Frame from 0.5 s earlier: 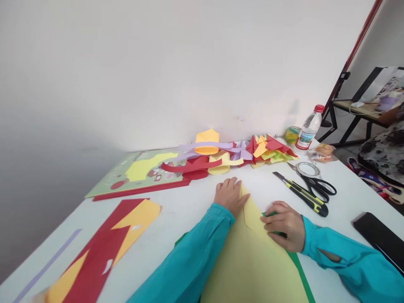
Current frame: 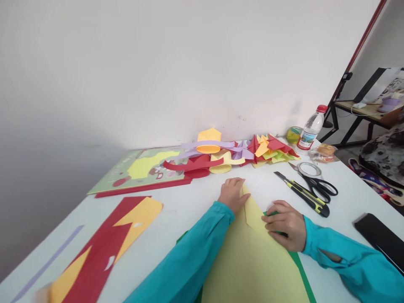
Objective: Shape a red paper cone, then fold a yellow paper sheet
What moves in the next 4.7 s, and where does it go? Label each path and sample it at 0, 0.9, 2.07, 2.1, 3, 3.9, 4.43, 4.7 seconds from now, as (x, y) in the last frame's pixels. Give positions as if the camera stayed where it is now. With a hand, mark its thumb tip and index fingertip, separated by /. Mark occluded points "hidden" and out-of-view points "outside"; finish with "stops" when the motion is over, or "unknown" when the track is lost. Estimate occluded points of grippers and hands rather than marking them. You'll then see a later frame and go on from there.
pale yellow folded paper sheet: (254, 257) (254, 253) (262, 256) (262, 256) (262, 258) (265, 260) stops
left hand: (247, 194)/(245, 180) (263, 192)/(257, 197) (265, 188)/(267, 200) (267, 190)/(267, 201) (269, 200)/(265, 204) (272, 203)/(270, 206) (270, 201)/(270, 208) (270, 200)/(270, 206)
right hand: (270, 232)/(266, 234) (270, 219)/(267, 213) (269, 215)/(276, 229) (269, 215)/(276, 229) (269, 215)/(277, 229) (271, 212)/(269, 222) stops

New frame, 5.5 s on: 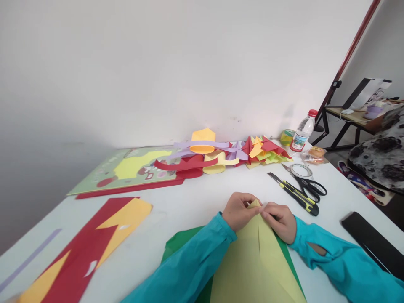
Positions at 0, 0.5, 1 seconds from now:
left hand: (265, 208)/(262, 210) (258, 195)/(256, 198) (258, 193)/(256, 196)

